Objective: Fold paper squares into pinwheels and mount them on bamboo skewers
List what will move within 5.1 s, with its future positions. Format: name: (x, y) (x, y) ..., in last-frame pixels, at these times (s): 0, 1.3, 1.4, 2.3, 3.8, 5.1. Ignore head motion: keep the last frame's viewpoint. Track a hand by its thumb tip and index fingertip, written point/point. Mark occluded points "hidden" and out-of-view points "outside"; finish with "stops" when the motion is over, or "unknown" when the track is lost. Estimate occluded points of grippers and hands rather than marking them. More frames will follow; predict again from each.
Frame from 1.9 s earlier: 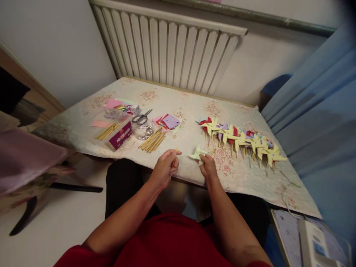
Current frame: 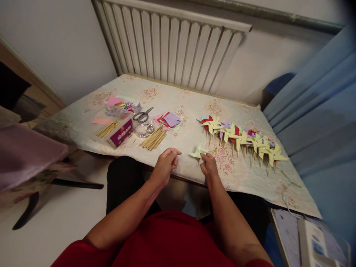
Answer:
bamboo skewer: (174, 162) (173, 166) (173, 166) (174, 165) (173, 168) (172, 149)
left hand: (179, 152)/(180, 155) (179, 153)/(181, 155) (178, 153)/(181, 154) (180, 154)/(182, 149) (180, 154)/(183, 155) (180, 139)/(182, 142)

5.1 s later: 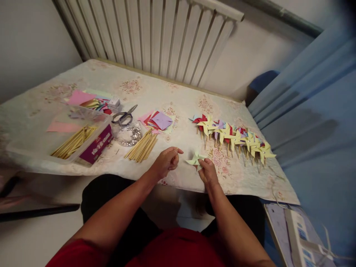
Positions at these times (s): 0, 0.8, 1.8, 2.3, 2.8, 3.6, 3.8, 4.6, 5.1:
light green paper pinwheel: (196, 160) (196, 160) (196, 160) (196, 159) (196, 159) (196, 159) (196, 159) (194, 159) (176, 160)
bamboo skewer: (170, 163) (163, 155) stops
left hand: (179, 150)/(181, 153) (172, 144)/(177, 145) (170, 143)/(174, 144) (169, 141)/(173, 144) (170, 144)/(174, 142) (168, 142)/(169, 145) (169, 143)/(170, 145) (170, 143)/(169, 145) (172, 148)/(171, 146)
right hand: (199, 159)/(202, 162) (197, 159)/(203, 162) (197, 159)/(203, 163) (197, 159)/(203, 162) (197, 159)/(203, 162) (197, 159)/(203, 162) (197, 159)/(203, 162) (197, 159)/(202, 162) (179, 158)/(181, 157)

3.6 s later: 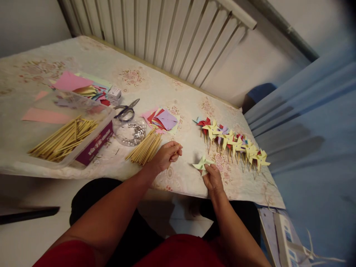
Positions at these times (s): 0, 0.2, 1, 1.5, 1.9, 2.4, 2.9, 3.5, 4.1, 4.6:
light green paper pinwheel: (202, 164) (202, 164) (200, 165) (187, 166) (182, 160) (183, 158) stops
left hand: (181, 146)/(180, 149) (181, 147)/(181, 149) (182, 147)/(179, 149) (184, 152)/(181, 150) (184, 154)/(181, 153) (184, 156)/(183, 153) stops
right hand: (205, 164)/(210, 168) (205, 165)/(209, 168) (204, 164)/(209, 168) (191, 165)/(193, 163) (185, 158)/(184, 160) (188, 157)/(186, 159) stops

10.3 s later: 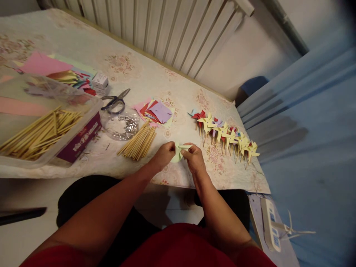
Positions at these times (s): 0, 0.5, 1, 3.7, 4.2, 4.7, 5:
light green paper pinwheel: (179, 151) (179, 150) (179, 150) (179, 145) (174, 138) stops
right hand: (181, 151)/(182, 147) (182, 151)/(183, 148) (181, 150)/(182, 147) (192, 144)/(190, 146) (172, 158)/(171, 158) stops

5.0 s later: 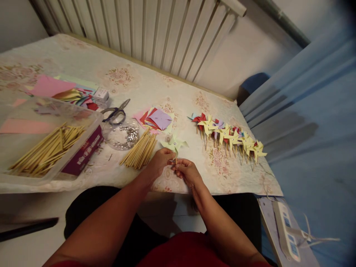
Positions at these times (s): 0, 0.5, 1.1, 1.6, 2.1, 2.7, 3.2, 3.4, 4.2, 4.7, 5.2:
light green paper pinwheel: (174, 144) (174, 143) (173, 144) (173, 144) (177, 143) (183, 141) (189, 143) (197, 145) (233, 154) (248, 152) (256, 148)
bamboo skewer: (176, 159) (175, 160) (175, 160) (175, 160) (177, 158) (180, 157) (187, 158) (197, 162) (237, 164) (247, 162) (251, 158)
left hand: (177, 154)/(173, 155) (177, 155)/(174, 156) (178, 155)/(174, 156) (178, 155)/(174, 156) (174, 154)/(174, 157) (169, 156)/(171, 155) (171, 155)/(170, 154) stops
right hand: (175, 166)/(175, 165) (175, 167)/(174, 165) (175, 167)/(174, 165) (175, 167)/(174, 165) (177, 165)/(176, 162) (180, 163)/(179, 160) (186, 164)/(185, 162) (196, 167)/(195, 164) (239, 169)/(236, 169) (249, 167)/(245, 166) (250, 163)/(246, 161)

